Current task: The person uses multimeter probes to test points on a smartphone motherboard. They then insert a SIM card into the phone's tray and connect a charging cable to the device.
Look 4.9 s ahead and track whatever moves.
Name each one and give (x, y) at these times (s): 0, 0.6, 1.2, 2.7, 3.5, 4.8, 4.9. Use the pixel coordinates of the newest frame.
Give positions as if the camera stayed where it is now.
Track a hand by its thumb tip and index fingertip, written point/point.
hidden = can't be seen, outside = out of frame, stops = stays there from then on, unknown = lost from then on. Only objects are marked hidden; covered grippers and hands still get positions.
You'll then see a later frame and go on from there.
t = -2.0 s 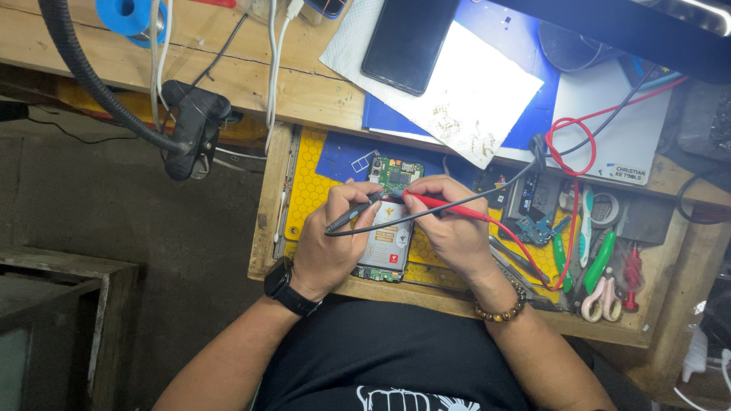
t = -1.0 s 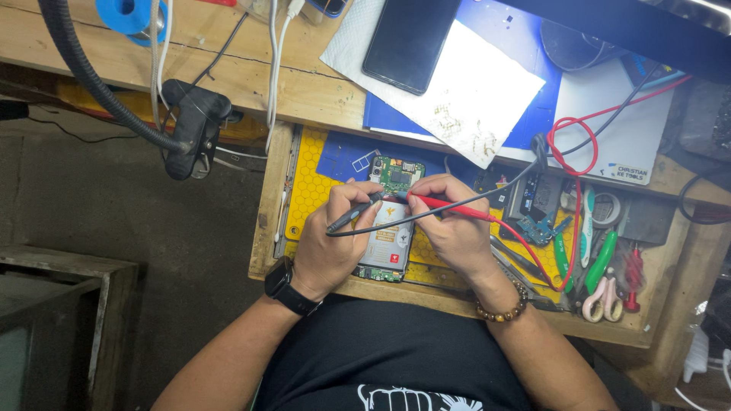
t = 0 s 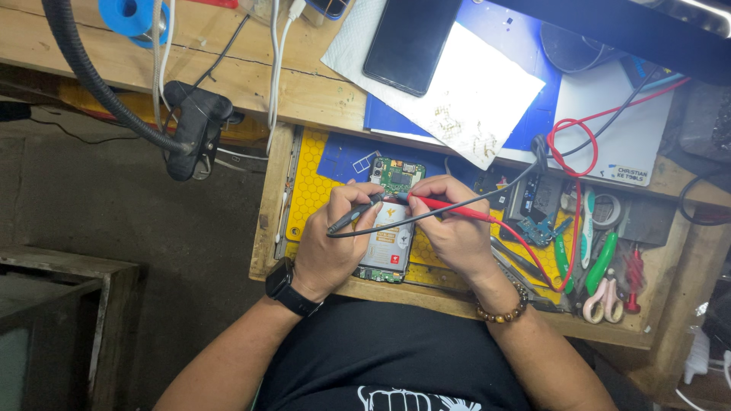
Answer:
red multimeter probe: (449, 208) (446, 207) (446, 207) (462, 218) (439, 230) (588, 407) outside
black multimeter probe: (354, 215) (354, 214) (354, 214) (341, 196) (345, 193) (510, 330) (535, 353)
left hand: (378, 207)/(365, 199) (379, 207)/(362, 198) (378, 208)/(363, 199) (371, 197)/(359, 183) (374, 197)/(366, 182) (461, 309)/(502, 294) (494, 328)/(523, 299)
right hand: (410, 199)/(414, 195) (407, 198)/(410, 192) (407, 199)/(410, 193) (423, 203)/(427, 199) (406, 214)/(409, 204) (489, 343)/(492, 304) (538, 368)/(540, 351)

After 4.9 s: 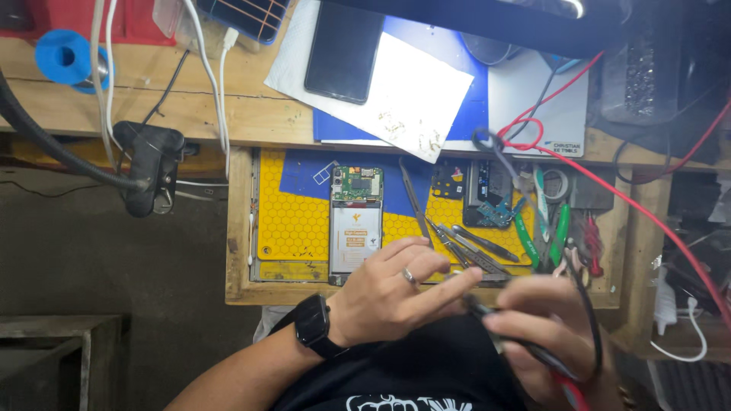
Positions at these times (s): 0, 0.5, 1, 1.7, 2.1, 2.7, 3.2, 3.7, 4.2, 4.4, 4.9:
red multimeter probe: (568, 387) outside (634, 351) hidden hidden hidden hidden hidden hidden hidden hidden
black multimeter probe: (498, 322) (718, 383) (614, 342) hidden hidden hidden hidden hidden hidden hidden hidden
left hand: (461, 306)/(481, 273) (411, 262)/(415, 237) (393, 258)/(396, 239) (375, 241)/(376, 225) (324, 223)/(319, 209) (341, 218)/(325, 203) (366, 229)/(346, 197) (368, 198)/(355, 182) stops
right hand: (503, 336)/(503, 320) outside/(717, 399) (612, 334)/(612, 334) (541, 268)/(552, 252) (586, 342)/(586, 347) (398, 218)/(399, 191) (383, 208)/(378, 198) stops

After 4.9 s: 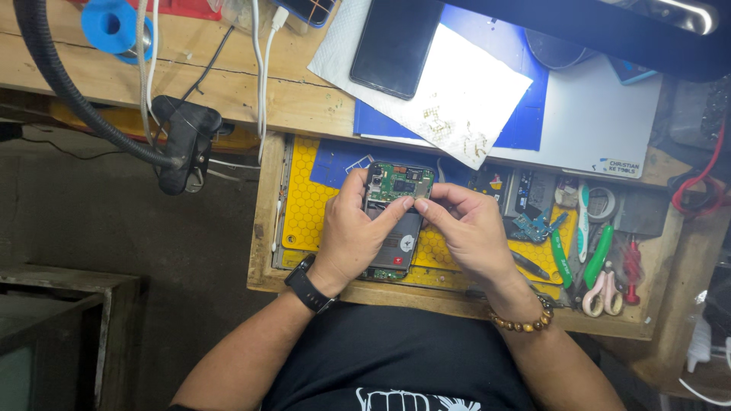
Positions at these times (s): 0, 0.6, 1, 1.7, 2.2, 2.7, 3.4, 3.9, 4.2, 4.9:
left hand: (408, 200)/(391, 181) (407, 203)/(392, 183) (408, 203)/(389, 187) (412, 201)/(393, 185) (403, 225)/(402, 184) (393, 213)/(404, 192) (400, 211)/(403, 197) (404, 210)/(401, 200) (398, 211)/(401, 197) (396, 208)/(402, 192)
right hand: (420, 204)/(411, 194) (420, 206)/(414, 198) (421, 206)/(413, 195) (422, 205)/(416, 201) (425, 209)/(423, 207) (418, 216)/(417, 192) (408, 210)/(412, 190) (407, 209)/(412, 193) (412, 210)/(409, 187) (407, 208)/(407, 188)

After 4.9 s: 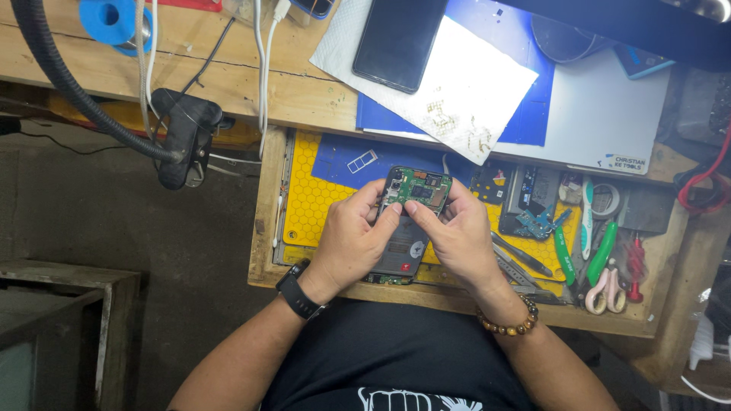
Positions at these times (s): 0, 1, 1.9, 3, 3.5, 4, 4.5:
opened smartphone with exposed motherboard: (405, 226) (405, 225) (382, 235) (382, 247) stops
left hand: (399, 204)/(405, 188) (402, 217)/(406, 185) (340, 180)/(370, 176) (356, 185)/(354, 191) stops
right hand: (409, 205)/(410, 185) (411, 206)/(411, 184) (389, 271)/(381, 206) (387, 232)/(386, 233) stops

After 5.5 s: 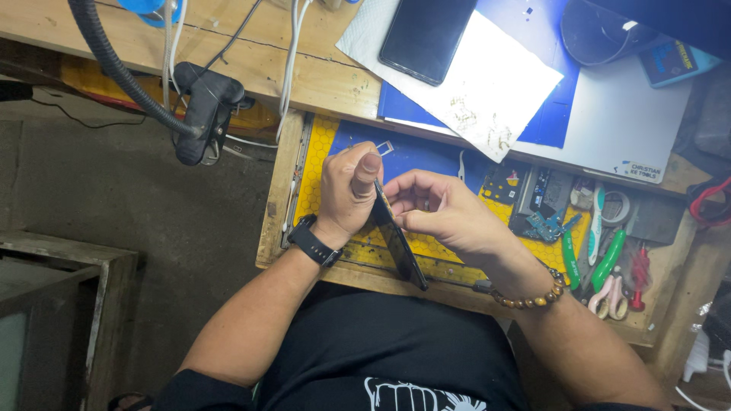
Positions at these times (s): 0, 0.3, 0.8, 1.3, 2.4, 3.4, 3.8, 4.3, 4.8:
opened smartphone with exposed motherboard: (396, 236) (396, 236) (396, 237) (397, 237) (399, 238) (401, 237) (406, 234) (411, 235) (412, 224)
left hand: (374, 157)/(370, 179) (372, 159)/(377, 178) (372, 158)/(373, 174) (373, 160)/(374, 175) (375, 158)/(376, 175) (380, 162)/(378, 178) (381, 164)/(380, 176) (389, 164)/(386, 180) (404, 133)/(401, 168)
right hand: (398, 219)/(383, 198) (399, 219)/(384, 197) (397, 220)/(382, 198) (399, 220)/(383, 198) (398, 218)/(383, 198) (398, 223)/(385, 199) (403, 221)/(392, 197) (405, 227)/(398, 200) (412, 222)/(410, 188)

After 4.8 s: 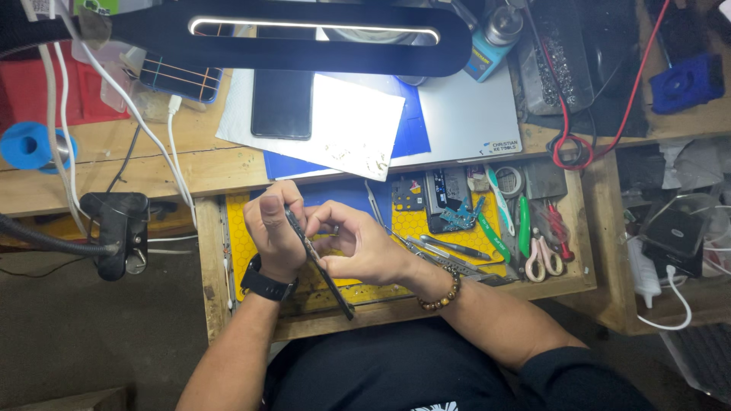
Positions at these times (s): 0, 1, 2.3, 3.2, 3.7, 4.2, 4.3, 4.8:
opened smartphone with exposed motherboard: (319, 265) (316, 268) (308, 279) (309, 278) (310, 277) (311, 279) (310, 279) (301, 241)
left hand: (264, 199)/(294, 220) (254, 215)/(295, 230) (249, 206)/(283, 223) (252, 203)/(286, 225) (251, 205)/(287, 225) (251, 206)/(286, 226) (251, 207)/(284, 220) (271, 221)/(273, 190)
right hand: (322, 263)/(307, 234) (320, 273)/(304, 220) (312, 269)/(300, 237) (313, 267)/(300, 237) (314, 268)/(301, 238) (314, 267)/(303, 238) (312, 268)/(299, 238) (316, 233)/(305, 220)

